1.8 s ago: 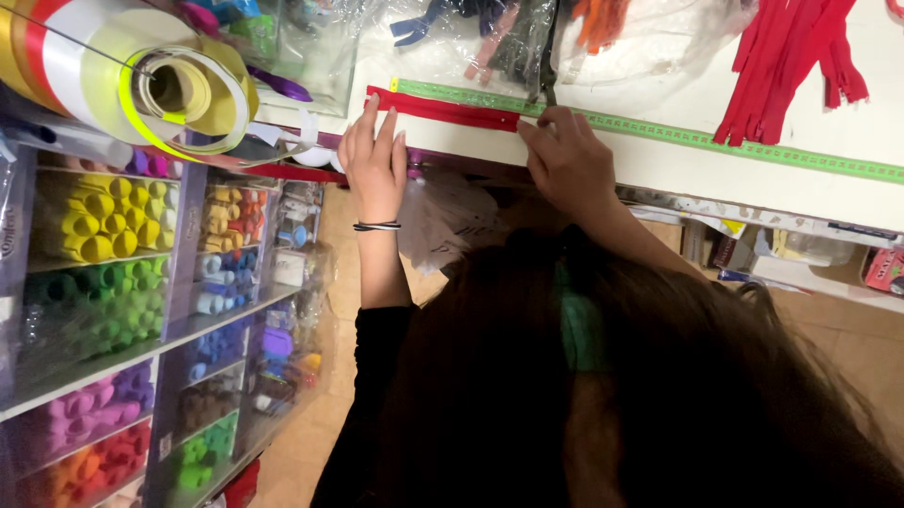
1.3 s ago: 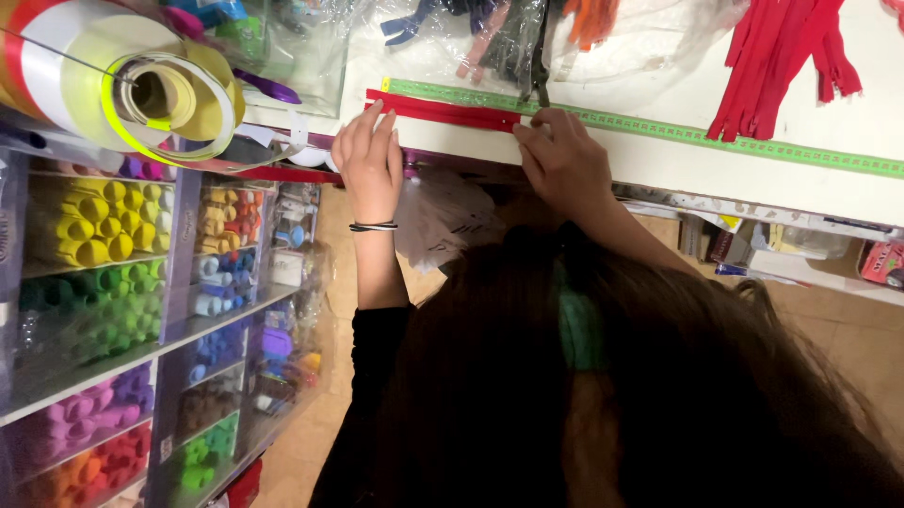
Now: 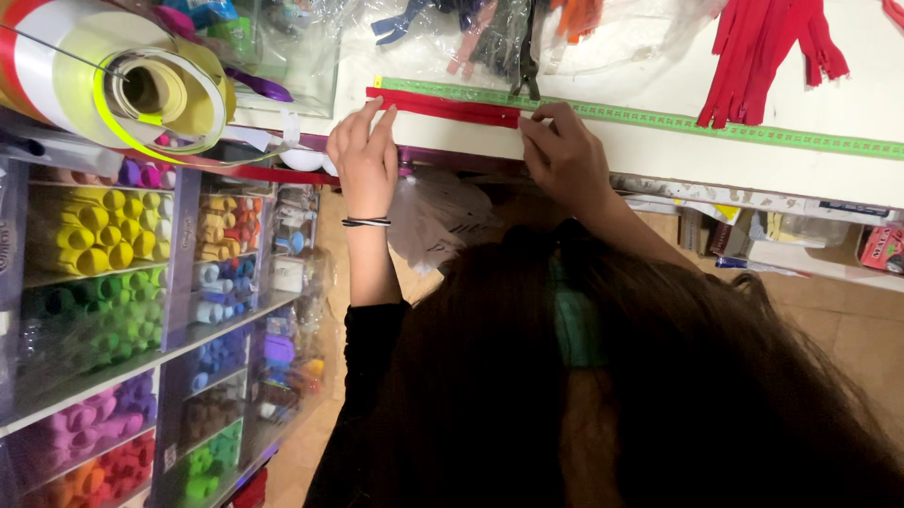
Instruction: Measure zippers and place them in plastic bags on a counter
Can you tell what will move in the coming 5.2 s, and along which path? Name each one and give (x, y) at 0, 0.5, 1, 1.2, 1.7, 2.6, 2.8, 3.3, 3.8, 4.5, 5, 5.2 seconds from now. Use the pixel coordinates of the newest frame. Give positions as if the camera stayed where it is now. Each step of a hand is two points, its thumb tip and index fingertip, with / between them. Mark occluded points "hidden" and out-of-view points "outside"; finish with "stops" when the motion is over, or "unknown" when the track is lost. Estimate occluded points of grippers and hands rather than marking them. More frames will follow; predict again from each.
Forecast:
red zipper: (442, 109) (442, 109) (553, 113) (627, 58) (610, 8) stops
red zipper: hidden hidden hidden hidden (779, 56) (669, 108) (609, 112) (651, 105) (865, 56) outside outside outside
red zipper: hidden hidden hidden hidden hidden hidden hidden hidden hidden hidden (884, 52) (857, 46)
left hand: (387, 133)/(395, 110) (390, 135)/(394, 113) (485, 144)/(494, 140) (588, 114)/(598, 106) (650, 97)/(656, 49) (639, 113)/(652, 103) (558, 113)/(570, 110) (594, 121)/(592, 112) (746, 57)/(747, 51) (801, 69)/(788, 62) (792, 74)/(796, 44) (850, 76)/(878, 1)
right hand: (526, 136)/(522, 125) (506, 147)/(506, 127) (608, 152)/(606, 150) (658, 114)/(663, 113) (757, 76)/(773, 61) (700, 112)/(700, 102) (658, 121)/(658, 109) (723, 96)/(723, 87) outside outside outside outside

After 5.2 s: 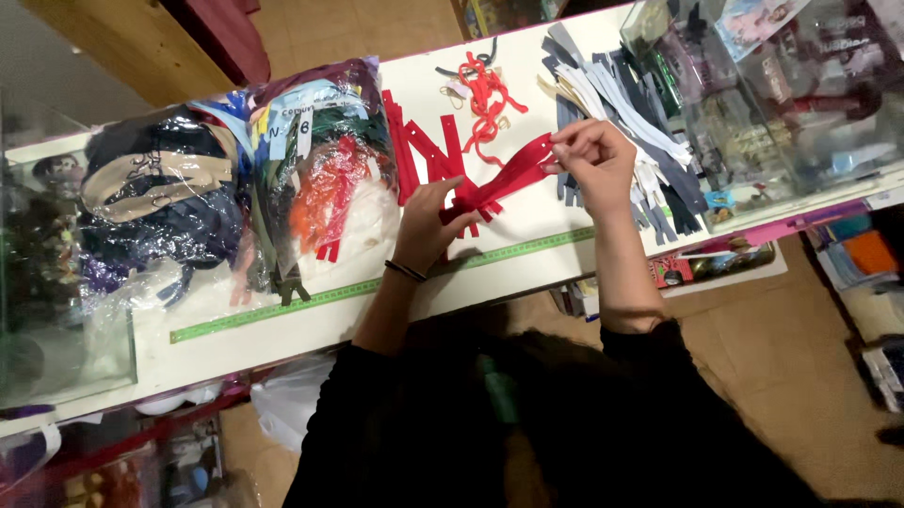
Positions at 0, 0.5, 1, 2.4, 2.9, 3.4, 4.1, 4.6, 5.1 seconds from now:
red zipper: (506, 174) (493, 217) (372, 302) (223, 339) (223, 338) (247, 321) (325, 223) hidden hidden
left hand: (481, 218)/(464, 179) (443, 254)/(433, 246) (317, 309)/(301, 296) (173, 373)/(173, 360) (174, 367)/(178, 361) (241, 370)/(217, 360) (319, 254)/(320, 247) (383, 264)/(385, 253) (432, 255)/(436, 238)
right hand: (557, 144)/(574, 152) (546, 181)/(564, 181) (419, 284)/(428, 286) (312, 354)/(295, 340) (315, 357)/(294, 339) (324, 343)/(318, 335) (355, 243)/(342, 231) (440, 259)/(437, 242) (437, 257)/(438, 234)

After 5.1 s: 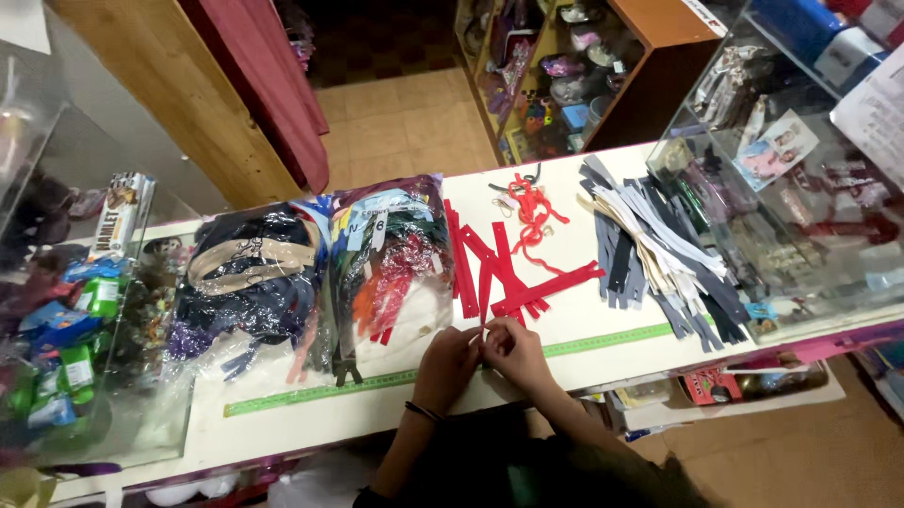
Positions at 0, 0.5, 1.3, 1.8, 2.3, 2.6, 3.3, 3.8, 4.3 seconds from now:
red zipper: (484, 289) (491, 300) (361, 404) (294, 411) (281, 405) (280, 404) (276, 406) (274, 404) (292, 409)
left hand: (480, 347)/(483, 332) (483, 369)/(479, 349) (308, 415)/(307, 409) (220, 428)/(219, 436) (210, 418)/(207, 426) (209, 418)/(207, 426) (228, 437)/(221, 422) (222, 435)/(221, 421) (250, 444)/(234, 428)
right hand: (483, 350)/(486, 327) (478, 355)/(479, 341) (394, 404)/(390, 397) (351, 424)/(339, 428) (339, 442)/(328, 423) (340, 443)/(327, 418) (341, 445)/(325, 418) (341, 443)/(323, 414) (341, 439)/(334, 412)

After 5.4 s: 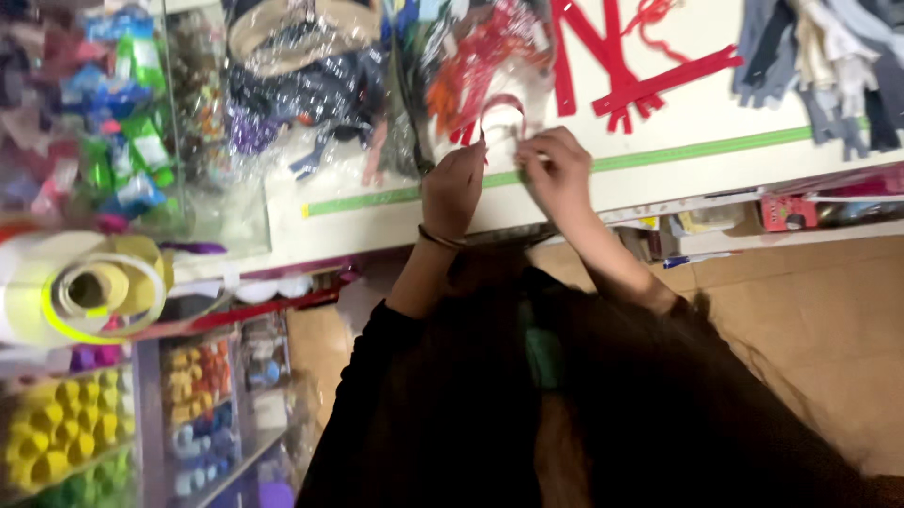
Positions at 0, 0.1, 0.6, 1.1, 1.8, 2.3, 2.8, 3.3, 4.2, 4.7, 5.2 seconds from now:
red zipper: (667, 80) (667, 80) (667, 80) (667, 80) (669, 92) (570, 139) (461, 202) (432, 219) (408, 219) (359, 217) (363, 217)
red zipper: (501, 99) (494, 72) (477, 68) hidden hidden hidden hidden hidden hidden hidden hidden
left hand: (483, 154)/(485, 144) (492, 135)/(488, 114) (485, 184)/(470, 159) (483, 181)/(471, 159) (579, 165)/(581, 161) (613, 110)/(621, 106) (438, 201)/(436, 215) (387, 231)/(373, 229) (354, 248)/(359, 238) (314, 252)/(306, 229) (316, 248)/(309, 226)
right hand: (520, 147)/(520, 149) (515, 132)/(505, 108) (475, 139)/(449, 109) (418, 98)/(438, 58) (615, 115)/(608, 114) (614, 206)/(600, 205) (553, 220)/(541, 216) (503, 206)/(502, 202) (483, 223)/(471, 215) (464, 257)/(441, 233) (467, 256)/(441, 232)

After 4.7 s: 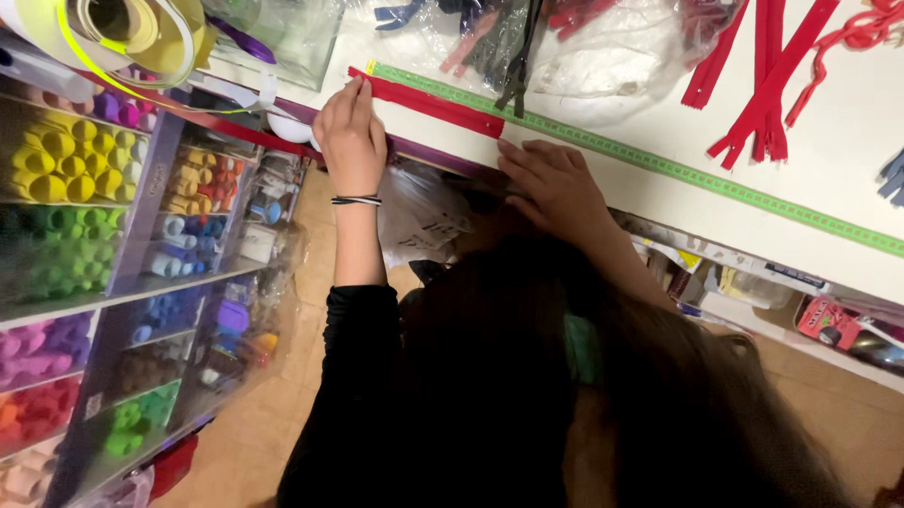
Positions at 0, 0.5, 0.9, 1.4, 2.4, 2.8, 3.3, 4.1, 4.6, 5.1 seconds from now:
red zipper: (427, 103) (435, 103) (440, 105) (548, 114) hidden hidden hidden hidden hidden hidden
red zipper: (777, 78) (777, 78) (777, 78) (777, 78) (762, 90) (732, 128) (487, 119) (432, 103) (427, 99) (506, 131)
left hand: (365, 114)/(369, 85) (370, 111)/(374, 83) (382, 111)/(379, 87) (460, 136)/(471, 135) (606, 148)/(622, 131) (641, 159)/(671, 148) (425, 107)/(421, 90) (391, 111)/(385, 91) (383, 107)/(379, 90) (440, 140)/(450, 139)
right hand: (511, 199)/(502, 162) (514, 199)/(503, 161) (516, 199)/(505, 157) (578, 167)/(581, 165) (726, 165)/(738, 151) (666, 160)/(673, 140) (566, 140)/(563, 124) (501, 176)/(496, 145) (501, 178)/(498, 141) (569, 177)/(577, 170)

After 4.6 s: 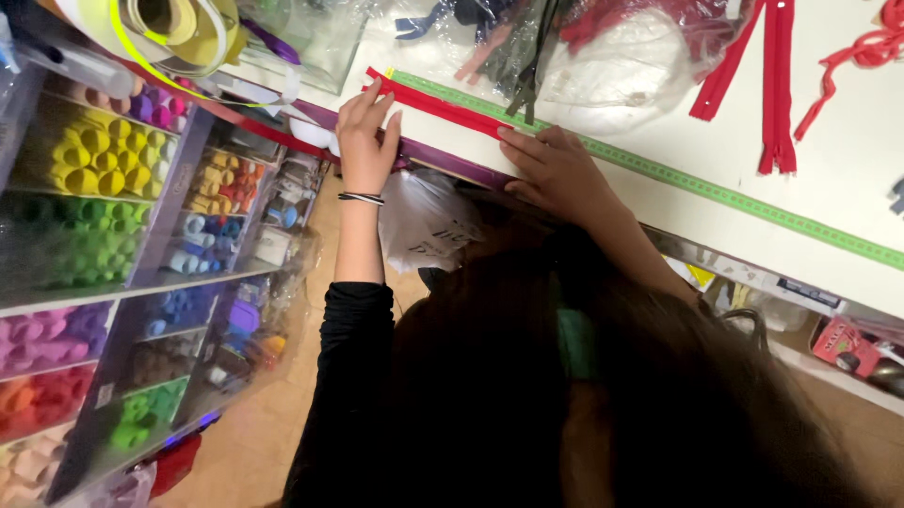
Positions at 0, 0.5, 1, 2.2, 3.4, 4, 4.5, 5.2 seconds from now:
red zipper: (441, 109) (517, 139) (650, 22) hidden hidden hidden hidden hidden
red zipper: (778, 85) (778, 85) (778, 85) (792, 101) (665, 167) (472, 129) (437, 116) (439, 116)
left hand: (398, 113)/(395, 98) (449, 145)/(459, 144) (608, 84)/(614, 51) (681, 185)/(688, 177) (581, 151)/(594, 144) (399, 106)/(391, 97) (398, 105)/(390, 91) (390, 109)/(392, 96)
right hand: (507, 184)/(505, 148) (573, 184)/(580, 178) (639, 101)/(649, 64) (736, 163)/(756, 151) (601, 170)/(605, 156) (528, 194)/(524, 176) (514, 200)/(504, 172) (518, 188)/(509, 163)

